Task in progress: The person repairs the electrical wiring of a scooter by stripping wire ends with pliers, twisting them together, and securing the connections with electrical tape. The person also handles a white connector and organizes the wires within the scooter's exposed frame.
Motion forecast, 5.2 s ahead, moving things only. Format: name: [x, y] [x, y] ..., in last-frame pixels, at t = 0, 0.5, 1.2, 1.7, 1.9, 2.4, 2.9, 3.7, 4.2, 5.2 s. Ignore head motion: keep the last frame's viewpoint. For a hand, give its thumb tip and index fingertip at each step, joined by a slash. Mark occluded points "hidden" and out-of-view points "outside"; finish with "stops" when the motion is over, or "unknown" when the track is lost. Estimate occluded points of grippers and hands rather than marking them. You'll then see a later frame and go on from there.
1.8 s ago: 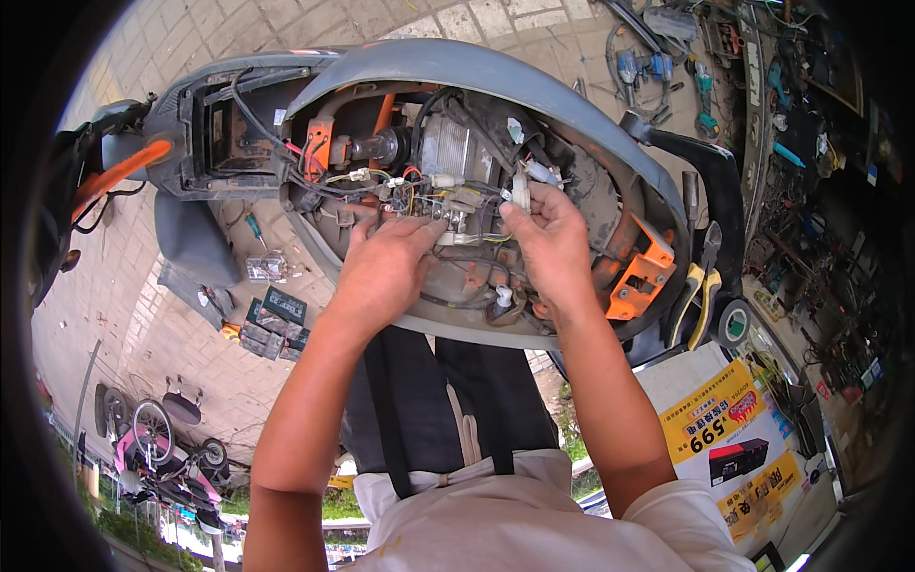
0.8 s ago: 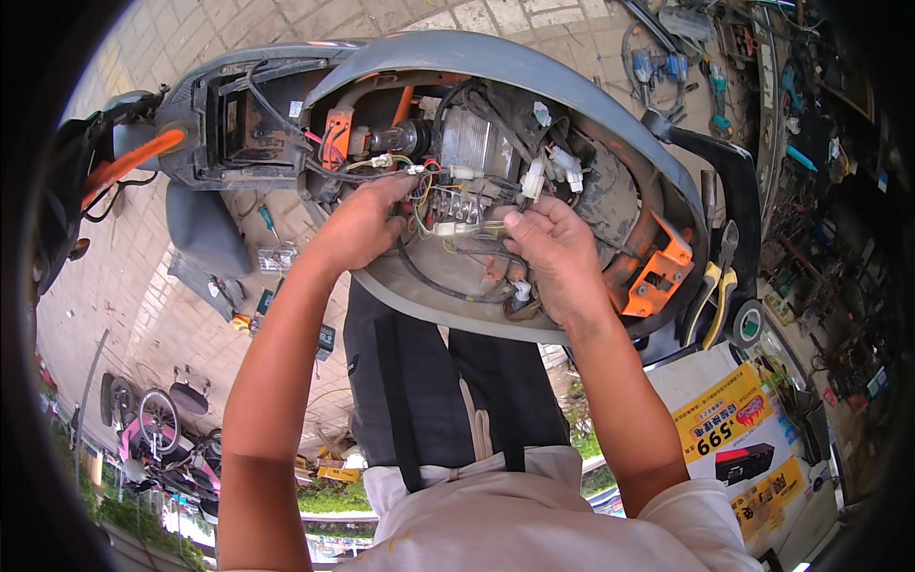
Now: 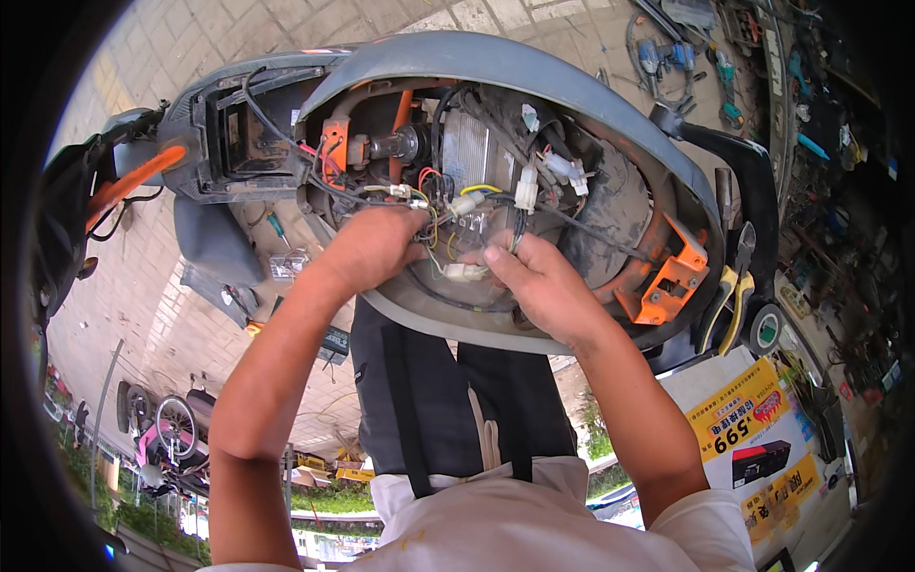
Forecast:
bundle of multicolored wires: [457, 237] [458, 231] [454, 216] [446, 220] [436, 225] [437, 241] [425, 250] [432, 235] [435, 244] [433, 202]
left hand: [421, 255]/[417, 233] [430, 271]/[428, 242] [418, 198]/[433, 206] [423, 191]/[417, 200] [416, 175]/[410, 183] [418, 203]/[409, 207] [406, 207]/[398, 210] [414, 158]/[412, 164] [417, 175]/[414, 180] [273, 214]/[297, 215]
right hand: [489, 253]/[471, 262] [523, 255]/[534, 247] [447, 272]/[457, 249] [483, 383]/[494, 358] [493, 380]/[503, 356] [507, 380]/[514, 361] [503, 368]/[512, 349] [504, 374]/[511, 351] [500, 376]/[508, 352] [422, 271]/[423, 247]

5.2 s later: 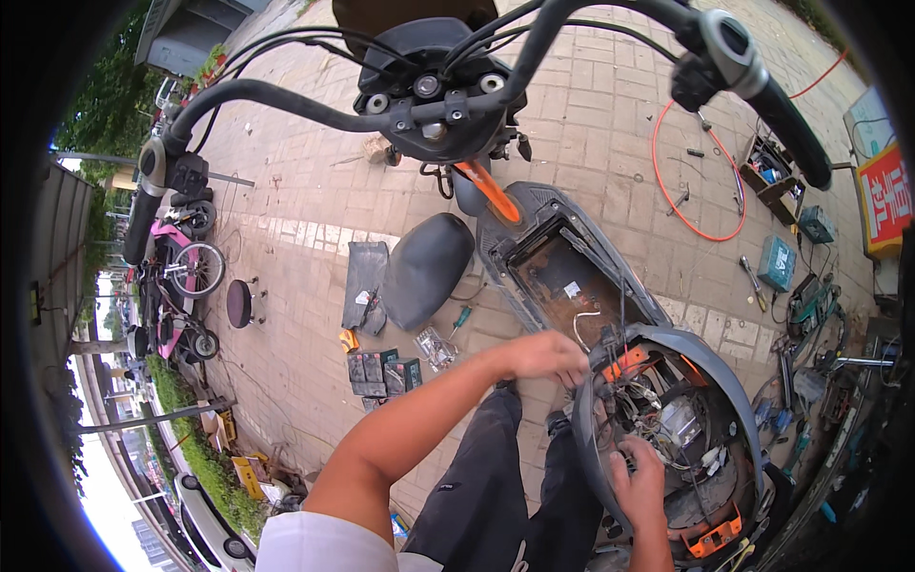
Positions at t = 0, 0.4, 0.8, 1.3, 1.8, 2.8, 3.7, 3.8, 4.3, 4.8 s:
bundle of multicolored wires: [656, 430] [663, 408] [673, 414] [678, 423] [678, 425] [674, 425] [674, 438] [671, 441] [653, 446] [650, 442]
left hand: [579, 353]/[575, 365] [451, 175]/[454, 167] [448, 151]/[452, 155] [439, 163]/[442, 163] [427, 155]/[423, 157] [442, 167]/[435, 171] [461, 195]/[466, 194] [469, 236]/[471, 232] [537, 391]/[541, 390] [612, 426]/[618, 420]
right hand: [618, 458]/[627, 447] [647, 426]/[650, 417] [648, 430]/[652, 432] [638, 434]/[641, 438] [632, 407]/[640, 412] [615, 416]/[624, 413] [616, 419]/[625, 420] [617, 419]/[625, 422] [603, 434]/[610, 430] [631, 499]/[638, 486]

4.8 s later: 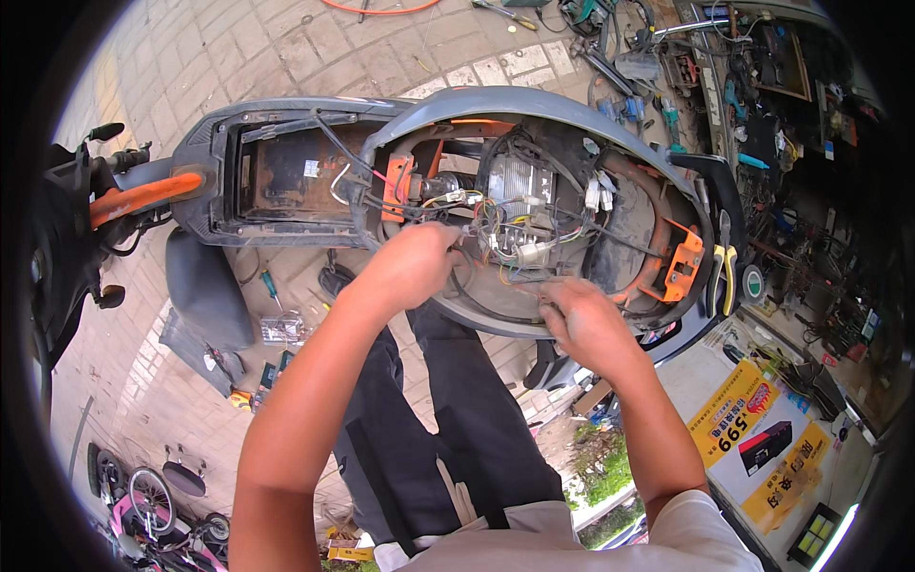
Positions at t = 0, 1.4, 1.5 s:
left hand: [453, 259]/[454, 245] [461, 301]/[466, 278] [462, 301]/[466, 278]
right hand: [549, 310]/[543, 290] [574, 258]/[579, 257] [574, 263]/[579, 261]

